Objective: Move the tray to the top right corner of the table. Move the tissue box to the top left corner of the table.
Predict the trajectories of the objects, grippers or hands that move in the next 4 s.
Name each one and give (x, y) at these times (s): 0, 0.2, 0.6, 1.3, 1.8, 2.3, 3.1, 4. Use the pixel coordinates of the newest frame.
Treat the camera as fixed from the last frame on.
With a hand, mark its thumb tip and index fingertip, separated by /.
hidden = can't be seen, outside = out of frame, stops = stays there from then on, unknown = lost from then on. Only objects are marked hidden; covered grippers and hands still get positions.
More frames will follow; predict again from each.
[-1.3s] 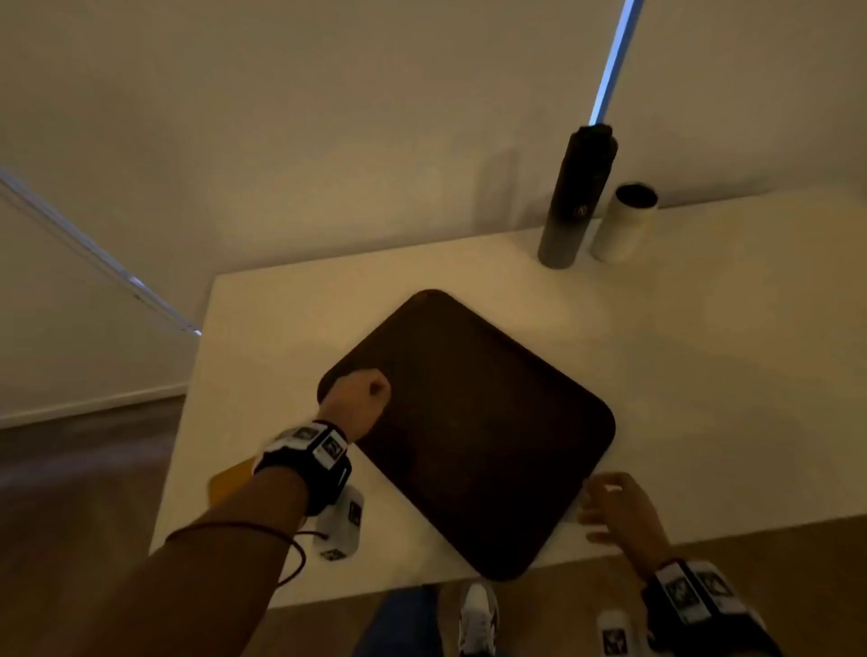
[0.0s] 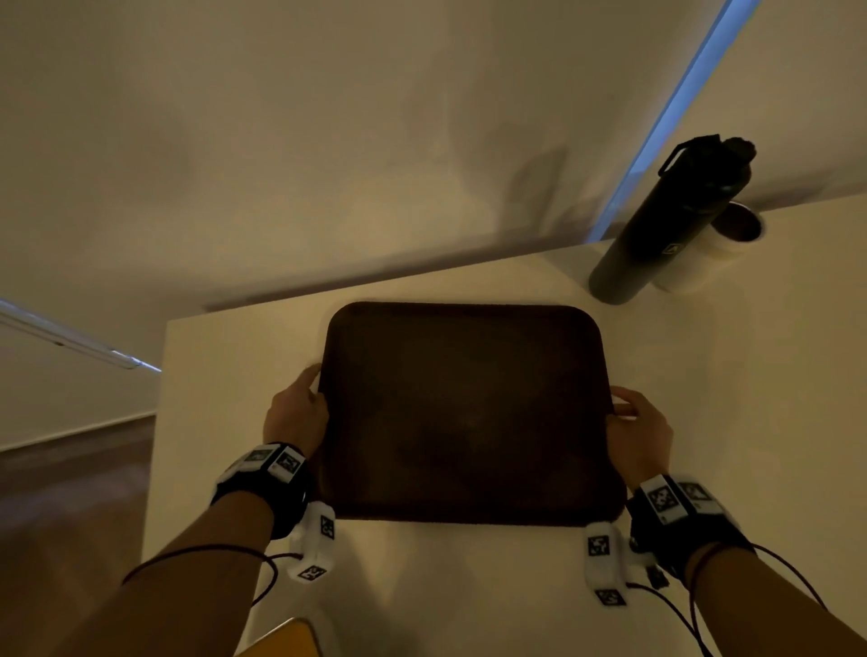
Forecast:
dark brown tray: (467, 413) (465, 394) (463, 366) (463, 359) (474, 345) stops
tissue box with orange lid: (284, 645) (284, 645) (284, 645) (284, 645) (284, 645) (284, 645) (220, 462) (199, 338)
left hand: (316, 394)/(323, 363) (318, 388)/(320, 352) (322, 376)/(319, 343) (326, 366)/(319, 335) (231, 478)/(242, 476) outside (152, 496)/(173, 484) (140, 348)/(159, 351)
right hand: (611, 414)/(605, 391) (606, 380)/(596, 356) (604, 340)/(589, 312) (597, 331)/(592, 307) (509, 422)/(502, 401) outside/(352, 652) (237, 484)/(246, 452) (201, 339)/(214, 326)

